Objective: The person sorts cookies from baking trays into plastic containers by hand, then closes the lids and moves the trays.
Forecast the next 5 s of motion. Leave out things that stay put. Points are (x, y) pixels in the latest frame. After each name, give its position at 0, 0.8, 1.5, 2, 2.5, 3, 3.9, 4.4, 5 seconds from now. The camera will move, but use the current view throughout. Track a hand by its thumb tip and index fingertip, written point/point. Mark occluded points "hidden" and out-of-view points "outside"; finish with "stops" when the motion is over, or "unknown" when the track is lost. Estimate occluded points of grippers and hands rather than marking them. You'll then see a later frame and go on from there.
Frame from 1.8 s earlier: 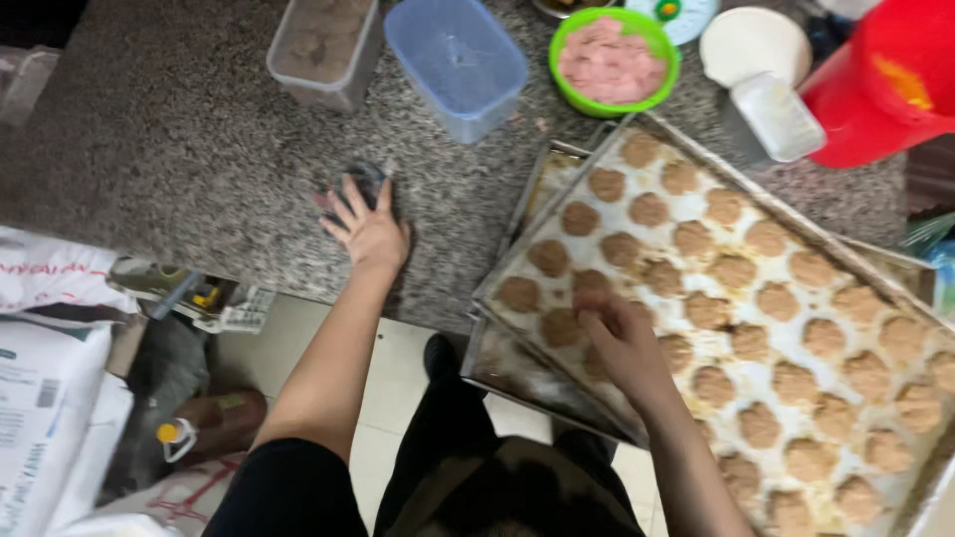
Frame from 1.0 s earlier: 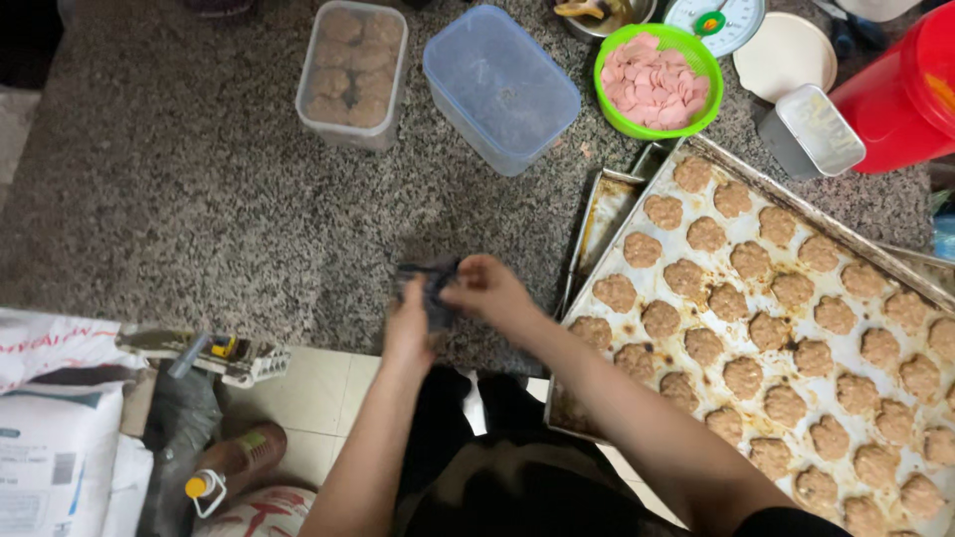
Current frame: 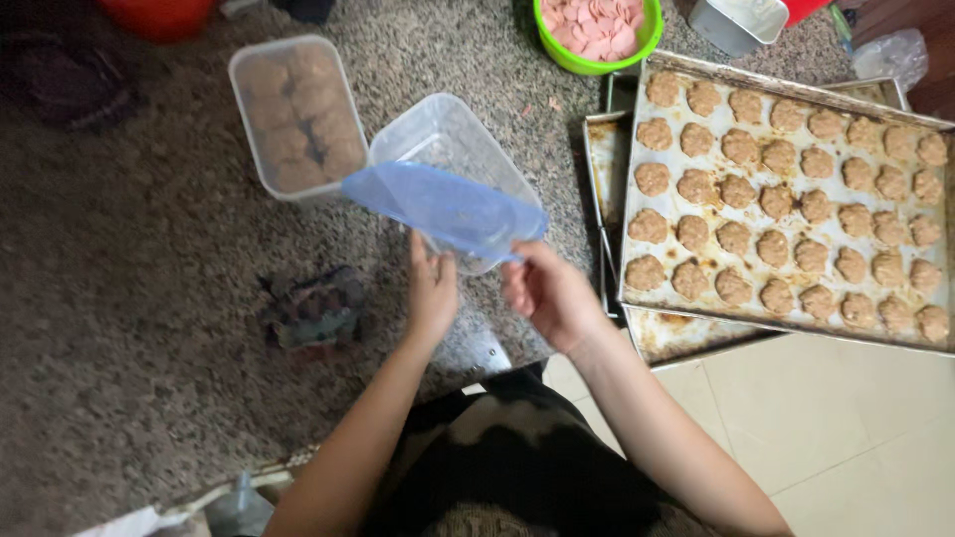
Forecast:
blue plastic lid: (445, 207) (485, 122) (495, 119) stops
clear plastic container: (454, 176) (466, 274) (577, 240) (584, 242) (588, 247) (595, 247) (582, 251) stops
round brown cookie: (645, 273) (657, 265) (667, 258) (677, 268) (544, 219) (539, 212) (530, 213) (530, 213) hidden
round brown cookie: (646, 227) (646, 227) (646, 227) (646, 227) (646, 227) (646, 227) (662, 223) (549, 211) (529, 218)
left hand: (448, 255)/(413, 217) (438, 337)/(413, 304) (542, 292)/(523, 261) (536, 280)/(527, 259) (540, 285)/(528, 256) (547, 289)/(533, 262) (489, 266)/(454, 194) (482, 268)/(453, 198) (462, 253)/(447, 202)
right hand: (521, 242)/(526, 269) (557, 185)/(527, 157) (682, 271)/(701, 240) (692, 269)/(699, 266) (561, 214)/(567, 209) (555, 208)/(564, 204) (675, 231)/(686, 220) (565, 211)/(567, 199) (542, 209)/(556, 204)

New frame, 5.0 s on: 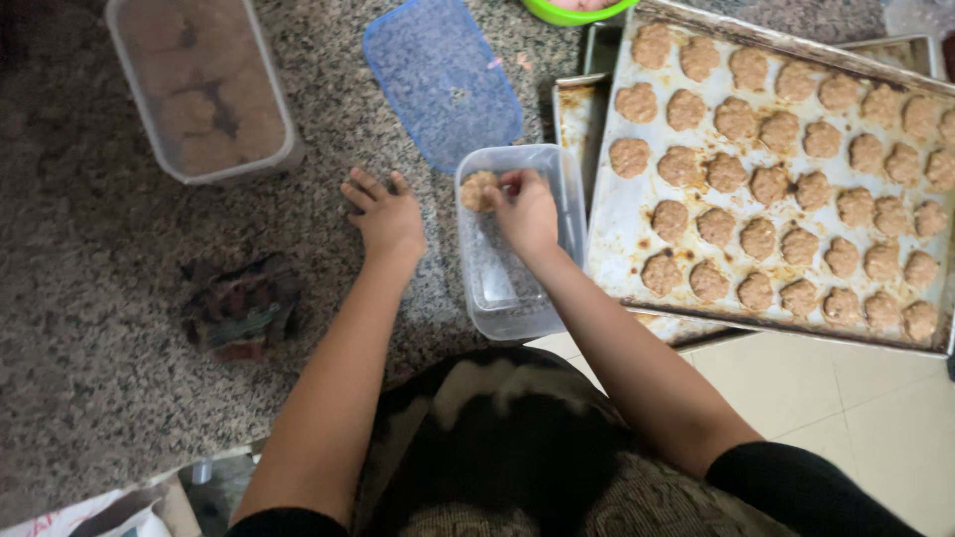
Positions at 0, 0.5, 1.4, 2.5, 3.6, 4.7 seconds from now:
round brown cookie stack: (628, 157) (629, 154) (633, 109) (521, 213) (511, 177) (511, 177)
left hand: (404, 227)/(388, 170) (420, 243)/(391, 167) (413, 245)/(387, 167) (387, 235)/(380, 172) (402, 239)/(384, 171) (417, 237)/(383, 158)
right hand: (488, 185)/(504, 180) (642, 161)/(653, 128) (639, 111)/(651, 92) (534, 201)/(519, 214) (550, 225)/(542, 208) (676, 225)/(680, 209)

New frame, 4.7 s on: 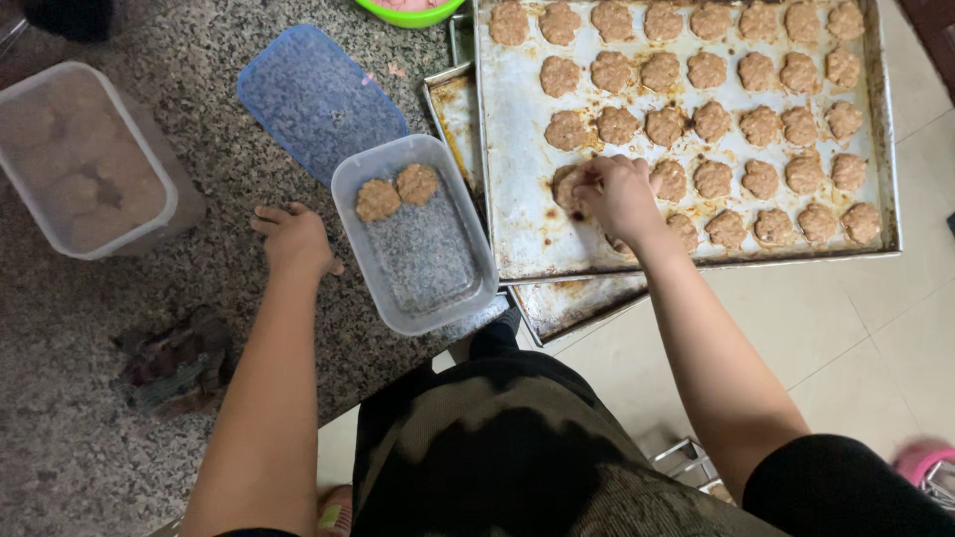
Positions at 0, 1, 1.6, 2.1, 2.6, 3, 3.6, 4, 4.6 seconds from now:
round brown cookie stack: (570, 188) (570, 214) (414, 245) (393, 249) stops
round brown cookie stack: (567, 130) (567, 130) (567, 130) (567, 130) (567, 130) (567, 130) (555, 131) (561, 74) (558, 89)
left hand: (341, 270)/(288, 203) (341, 268)/(290, 199) (334, 273)/(287, 206) (308, 243)/(288, 211) (306, 244)/(288, 215) (331, 277)/(288, 209) stops
right hand: (580, 192)/(581, 175) (580, 231)/(581, 202) (421, 250)/(418, 236) (392, 257)/(415, 224) (385, 262)/(410, 237) (511, 161)/(519, 145) (547, 154)/(576, 116) (566, 86)/(573, 61) (564, 110)/(568, 79)

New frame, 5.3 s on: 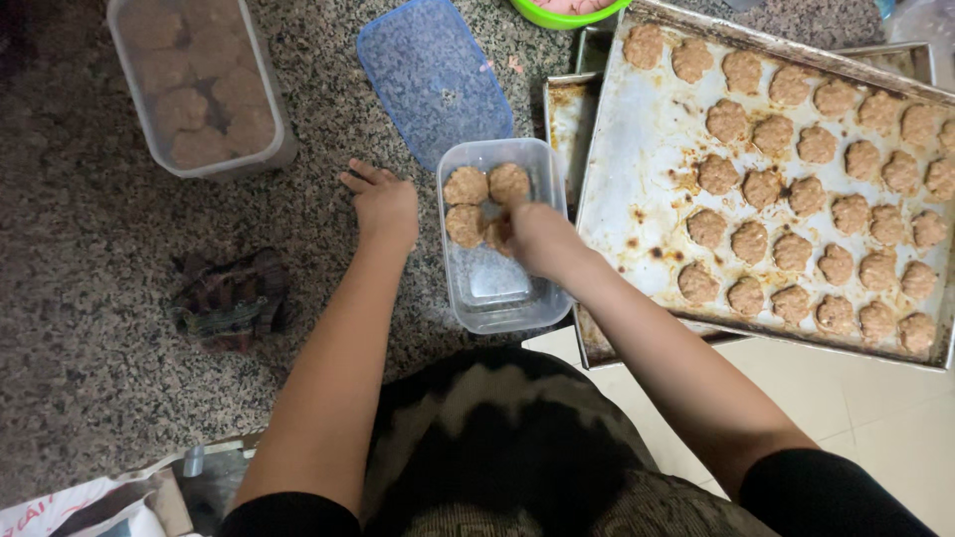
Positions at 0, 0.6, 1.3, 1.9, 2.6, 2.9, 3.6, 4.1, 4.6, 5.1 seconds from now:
round brown cookie stack: (503, 233) (504, 228) (506, 225) (514, 218) (513, 219) (519, 220) (514, 219) (515, 201) stops
round brown cookie stack: (697, 282) (697, 282) (697, 282) (697, 282) (697, 282) (697, 282) (697, 282) (697, 282) (690, 261) (702, 211)
left hand: (395, 220)/(377, 171) (392, 222)/(381, 186) (392, 214)/(384, 188) (386, 221)/(380, 197) (383, 224)/(379, 199) (387, 219)/(382, 192) (384, 223)/(381, 199) (396, 242)/(380, 184) (422, 247)/(395, 199) (432, 215)/(403, 188)
right hand: (508, 237)/(508, 208) (500, 273)/(491, 252) (486, 276)/(481, 245) (484, 267)/(499, 236) (476, 249)/(486, 221) (478, 233)/(489, 204) (465, 242)/(482, 213) (608, 233)/(615, 213) (687, 273)/(708, 247) (715, 224)/(725, 204)

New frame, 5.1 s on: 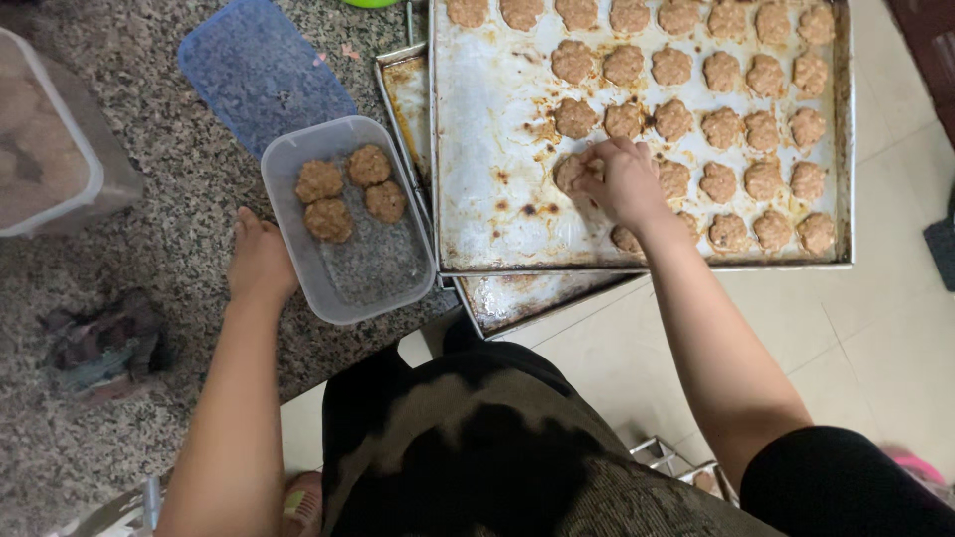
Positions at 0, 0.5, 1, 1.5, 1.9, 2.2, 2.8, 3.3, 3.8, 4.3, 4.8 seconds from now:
clear plastic container: (349, 219) (349, 219) (349, 219) (349, 219) (349, 219) (349, 219) (349, 219) (349, 219) (349, 219) (365, 231) (362, 213)
round brown cookie stack: (575, 173) (572, 183) (364, 254) (343, 268) (342, 271) (344, 267) (342, 263) (347, 255) stops
round brown cookie stack: (575, 118) (575, 118) (575, 118) (575, 118) (575, 118) (575, 118) (575, 118) (575, 118) (572, 109) (584, 69) (577, 78)
left hand: (297, 241)/(262, 220) (312, 246)/(278, 219) (282, 261)/(267, 238) (271, 272)/(261, 249) (277, 266)/(257, 239) (275, 261)/(254, 236) (293, 259)/(268, 231) (316, 248)/(281, 219) (314, 251)/(281, 217) (294, 198)/(305, 226) (290, 188)/(298, 201)
right hand: (583, 184)/(590, 161) (572, 196)/(587, 169) (356, 275)/(353, 240) (334, 282)/(338, 249) (332, 283)/(336, 252) (331, 274)/(343, 253) (333, 255)/(346, 235) (574, 145)/(583, 132) (569, 118)/(596, 98) (590, 69)/(602, 63) (578, 85)/(600, 69)

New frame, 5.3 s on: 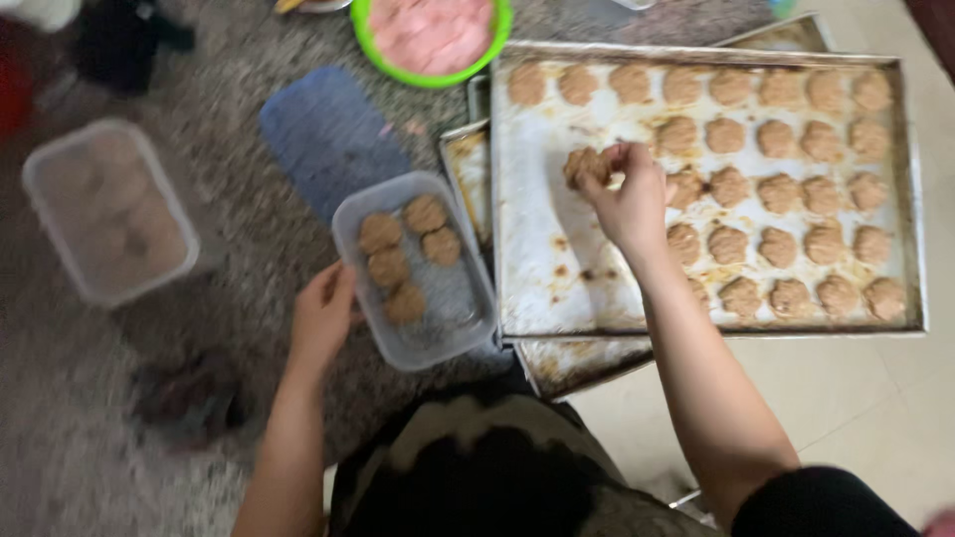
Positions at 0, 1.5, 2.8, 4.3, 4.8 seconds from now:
clear plastic container: (413, 270) (389, 271) (392, 274) (462, 257) (462, 257)
round brown cookie stack: (586, 169) (417, 330) (392, 351) hidden (466, 320)
round brown cookie stack: (687, 282) (687, 282) (687, 282) (654, 231) (665, 239)
left hand: (350, 269)/(354, 257) (355, 311)/(335, 280) (360, 312)/(343, 283) (517, 310)/(487, 271) (480, 309)/(443, 276)
right hand: (581, 177)/(607, 159) (415, 333)/(431, 309) (388, 341)/(390, 307) (663, 236)/(677, 217) (672, 255)/(691, 228)

